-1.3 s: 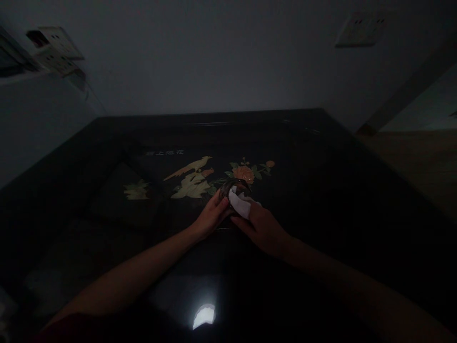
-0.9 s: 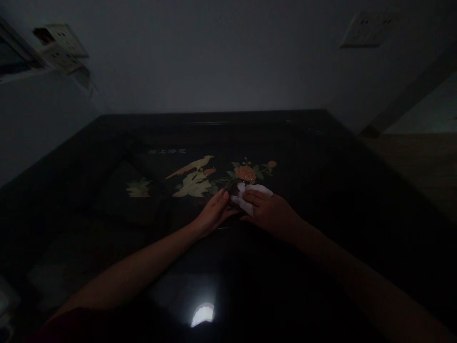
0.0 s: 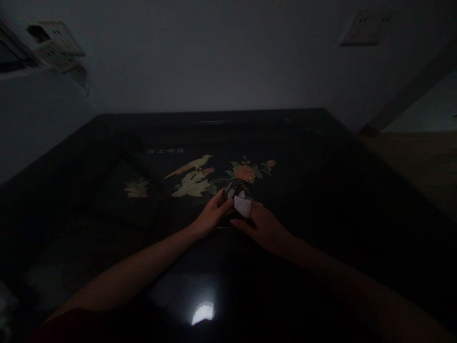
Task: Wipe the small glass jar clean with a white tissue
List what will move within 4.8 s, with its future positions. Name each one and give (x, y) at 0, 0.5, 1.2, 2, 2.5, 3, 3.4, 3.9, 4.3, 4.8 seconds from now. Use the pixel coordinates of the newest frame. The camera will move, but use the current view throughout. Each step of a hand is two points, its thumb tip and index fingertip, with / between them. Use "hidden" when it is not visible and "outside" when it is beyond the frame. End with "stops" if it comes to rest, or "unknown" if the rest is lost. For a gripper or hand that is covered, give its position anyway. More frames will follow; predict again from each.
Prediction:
white tissue: (243, 203) (251, 196) (243, 202) (250, 197) (242, 203) (245, 199) (249, 196) (240, 206) (245, 201) (247, 201)
right hand: (231, 222)/(232, 208) (246, 213)/(235, 203) (231, 230)/(227, 196) (246, 212)/(236, 204) (231, 234)/(226, 197) (242, 217)/(230, 202) (245, 212)/(232, 202) (236, 223)/(226, 201) (242, 218)/(228, 202) (241, 219)/(230, 203)

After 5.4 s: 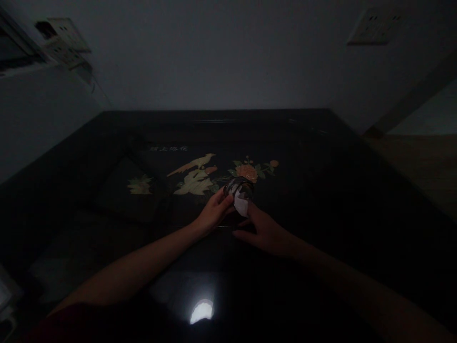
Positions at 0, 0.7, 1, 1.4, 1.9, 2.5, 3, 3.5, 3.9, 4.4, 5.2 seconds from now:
white tissue: (241, 204) (250, 198) (247, 203) (241, 203) (250, 199) (243, 204) (241, 203) (252, 199) (250, 201) (240, 206) (251, 202)
right hand: (234, 233)/(229, 202) (248, 211)/(235, 201) (239, 225)/(231, 203) (233, 235)/(230, 200) (250, 213)/(234, 202) (237, 228)/(231, 202) (237, 228)/(230, 201) (252, 211)/(235, 203) (243, 222)/(231, 202) (234, 236)/(229, 200) (247, 220)/(233, 202)

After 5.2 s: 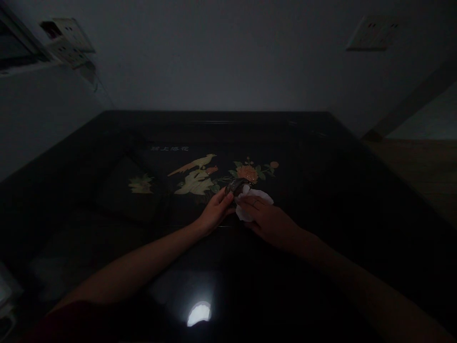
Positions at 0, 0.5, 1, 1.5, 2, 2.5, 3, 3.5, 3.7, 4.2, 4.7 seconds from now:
white tissue: (251, 202) (240, 205) (250, 198) (242, 205) (246, 204) (250, 202) (243, 205) (250, 201) (250, 200) (251, 197) (255, 198)
left hand: (234, 194)/(240, 188) (235, 194)/(238, 186) (232, 191)/(237, 185) (234, 194)/(238, 186) (234, 193)/(239, 187) (232, 193)/(239, 187) (237, 196)/(239, 187) (232, 191)/(239, 188) (230, 191)/(236, 178) (245, 214)/(246, 198) (236, 202)/(245, 198)
right hand: (247, 221)/(234, 203) (234, 236)/(230, 199) (250, 211)/(233, 201) (235, 232)/(231, 201) (239, 224)/(230, 203) (242, 220)/(233, 202) (235, 232)/(231, 201) (252, 213)/(234, 203) (249, 215)/(232, 202) (249, 208)/(240, 202) (253, 211)/(240, 204)

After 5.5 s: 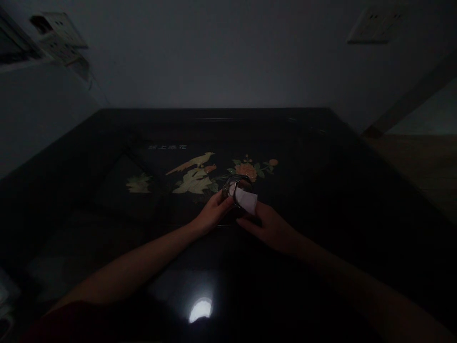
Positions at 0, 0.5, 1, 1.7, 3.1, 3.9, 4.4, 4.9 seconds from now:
left hand: (233, 197)/(239, 190) (229, 191)/(240, 186) (231, 193)/(240, 190) (231, 191)/(240, 188) (229, 188)/(239, 185) (231, 192)/(239, 186) (230, 190)/(238, 186) (228, 187)/(239, 185)
right hand: (238, 220)/(233, 204) (249, 210)/(234, 201) (238, 225)/(232, 203) (243, 224)/(234, 205) (239, 223)/(232, 199) (234, 231)/(230, 200) (234, 232)/(229, 203) (248, 210)/(234, 202)

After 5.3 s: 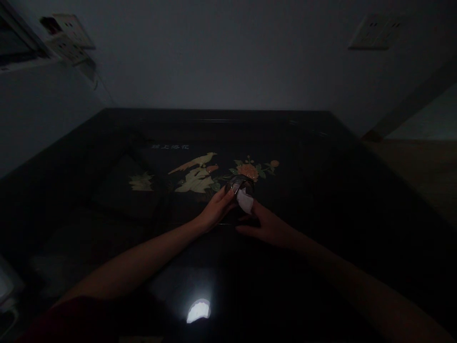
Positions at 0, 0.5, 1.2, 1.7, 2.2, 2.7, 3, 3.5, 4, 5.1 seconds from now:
left hand: (235, 191)/(241, 184) (235, 191)/(240, 184) (232, 188)/(241, 185) (234, 191)/(240, 183) (232, 187)/(241, 185) (225, 180)/(243, 183) (225, 182)/(244, 184) (228, 183)/(244, 182) (228, 185)/(242, 183) (230, 188)/(240, 184)
right hand: (236, 230)/(232, 198) (237, 225)/(234, 199) (242, 219)/(236, 200) (236, 228)/(230, 194) (241, 217)/(235, 202) (242, 215)/(234, 203) (244, 212)/(231, 202) (244, 212)/(233, 203) (243, 213)/(234, 202) (239, 214)/(240, 206)

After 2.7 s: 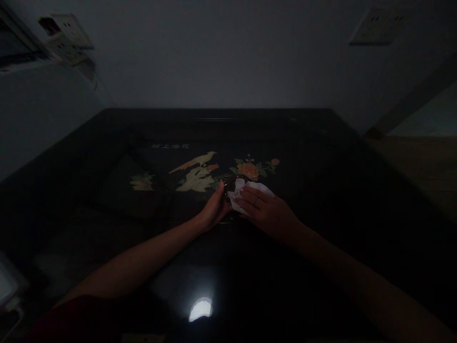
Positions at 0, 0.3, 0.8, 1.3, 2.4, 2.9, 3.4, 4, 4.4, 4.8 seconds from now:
left hand: (226, 179)/(244, 181) (226, 180)/(245, 182) (228, 181)/(245, 180) (229, 183)/(243, 181) (231, 187)/(241, 183) (226, 182)/(239, 181) (231, 186)/(239, 178) (227, 180)/(240, 181) (230, 183)/(242, 180) (234, 188)/(238, 177)
right hand: (243, 213)/(235, 201) (244, 210)/(232, 200) (245, 210)/(234, 201) (244, 211)/(235, 201) (240, 212)/(241, 204) (229, 224)/(231, 207) (241, 212)/(241, 196) (232, 217)/(233, 204) (233, 218)/(235, 199) (236, 214)/(240, 196)

